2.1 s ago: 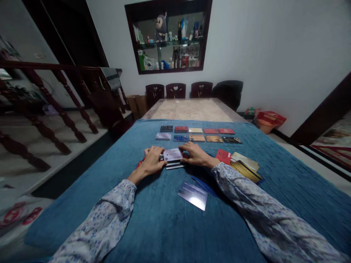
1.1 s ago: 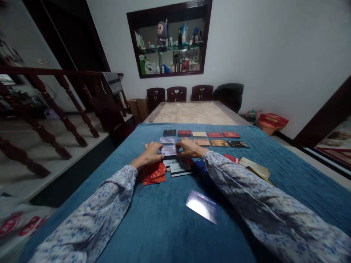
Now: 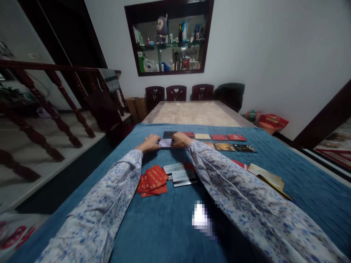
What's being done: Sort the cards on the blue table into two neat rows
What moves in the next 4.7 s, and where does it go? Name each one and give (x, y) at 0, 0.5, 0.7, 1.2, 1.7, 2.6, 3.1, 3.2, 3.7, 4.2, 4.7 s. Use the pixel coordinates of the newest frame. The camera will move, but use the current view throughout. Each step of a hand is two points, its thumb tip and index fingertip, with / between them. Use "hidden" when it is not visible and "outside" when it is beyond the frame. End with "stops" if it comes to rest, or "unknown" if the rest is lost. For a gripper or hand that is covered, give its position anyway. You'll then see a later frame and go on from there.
left hand: (159, 148)/(161, 144) (159, 148)/(163, 145) (159, 147)/(162, 146) (159, 148)/(162, 145) (159, 148)/(163, 142) (154, 169)/(156, 171) (154, 180)/(155, 185) (151, 180)/(152, 185) (150, 181)/(150, 179) (146, 180)/(151, 173) (145, 181)/(149, 172)
right hand: (173, 146)/(173, 143) (173, 146)/(173, 143) (173, 147)/(173, 144) (173, 147)/(173, 144) (173, 147)/(173, 144) (165, 162)/(159, 162) (163, 173)/(154, 172) (163, 172)/(157, 172) (163, 174)/(160, 174) (160, 177)/(158, 175) (161, 175)/(157, 172)

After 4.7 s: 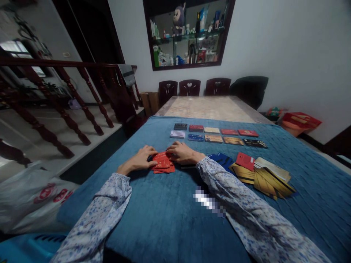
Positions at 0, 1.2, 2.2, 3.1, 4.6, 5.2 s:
red card with gold lettering: (162, 159) (163, 155) (183, 149) (215, 139) (230, 128) (230, 128)
left hand: (156, 163)/(160, 156) (158, 159)/(159, 153) (176, 154)/(177, 149) (204, 145)/(204, 141) (222, 132)/(220, 131) (221, 132)/(219, 132)
right hand: (170, 159)/(167, 157) (172, 163)/(170, 153) (192, 157)/(191, 149) (221, 147)/(221, 143) (235, 133)/(233, 132) (236, 133)/(231, 131)

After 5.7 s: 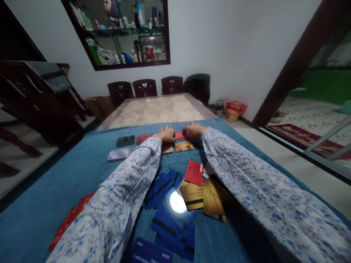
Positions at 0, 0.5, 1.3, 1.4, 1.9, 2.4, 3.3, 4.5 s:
blue card with white lettering: (159, 188) (159, 188) (159, 188) (159, 188) (159, 188) (159, 188) (161, 186) (165, 184)
left hand: (172, 140)/(173, 140) (173, 140)/(173, 139) (169, 147)/(171, 144) (167, 149)/(170, 146) (156, 169)/(160, 164) (161, 182)/(157, 171) (163, 190)/(155, 186) (157, 183)/(159, 186)
right hand: (188, 137)/(183, 135) (190, 138)/(184, 135) (186, 143)/(179, 139) (185, 145)/(178, 141) (171, 165)/(165, 165) (169, 171)/(162, 170) (172, 179)/(161, 172) (174, 170)/(169, 170)

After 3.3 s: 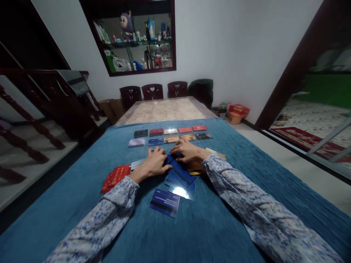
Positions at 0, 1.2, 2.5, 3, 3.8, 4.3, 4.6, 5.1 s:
blue card with white lettering: (171, 161) (174, 158) (168, 150) (168, 148) (167, 148) (162, 149) (158, 146) (154, 142)
left hand: (172, 166)/(166, 165) (168, 160)/(169, 164) (159, 154)/(164, 148) (159, 153)/(163, 144) (159, 155)/(161, 145) (155, 156)/(157, 147) (150, 154)/(153, 145) (147, 149)/(150, 142)
right hand: (178, 161)/(170, 156) (180, 154)/(176, 154) (177, 150)/(172, 143) (178, 151)/(172, 142) (176, 152)/(172, 141) (171, 155)/(169, 145) (168, 152)/(166, 145) (162, 146)/(161, 141)

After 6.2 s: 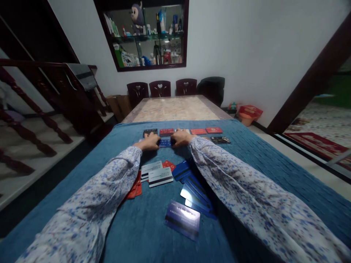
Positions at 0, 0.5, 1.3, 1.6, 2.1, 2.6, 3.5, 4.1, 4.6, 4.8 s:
silver card with black stripe: (161, 176) (161, 176) (161, 176) (161, 176) (161, 176) (161, 176) (160, 175) (160, 175) (159, 172) (158, 168)
left hand: (157, 148)/(159, 146) (157, 148)/(159, 146) (156, 150)/(160, 146) (154, 152)/(158, 148) (153, 161)/(157, 156) (154, 176)/(157, 170) (155, 183)/(155, 182) (154, 182)/(155, 181) (147, 172)/(154, 169) (146, 170)/(154, 164)
right hand: (173, 147)/(173, 142) (174, 147)/(173, 143) (175, 145)/(171, 141) (177, 143)/(173, 142) (175, 151)/(174, 153) (169, 170)/(164, 165) (171, 178)/(167, 174) (170, 175)/(166, 172) (167, 163)/(166, 164) (168, 161)/(164, 161)

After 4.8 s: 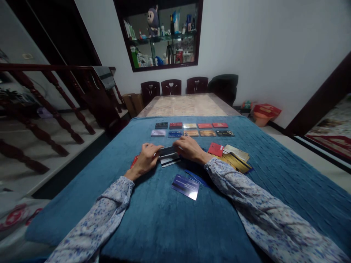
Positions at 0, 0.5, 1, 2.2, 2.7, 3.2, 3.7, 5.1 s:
silver card with black stripe: (167, 151) (169, 151) (168, 152) (167, 151) (163, 148) (159, 143) (157, 136) (158, 132)
left hand: (158, 153)/(164, 149) (159, 156)/(164, 148) (160, 158)/(163, 146) (159, 156)/(161, 148) (155, 154)/(157, 147) (152, 148)/(155, 142) (151, 141)/(154, 136) (153, 137)/(155, 135)
right hand: (175, 147)/(172, 147) (176, 149)/(171, 145) (178, 153)/(171, 143) (175, 155)/(173, 147) (171, 153)/(172, 148) (167, 149)/(168, 145) (164, 141)/(165, 138) (165, 137)/(165, 134)

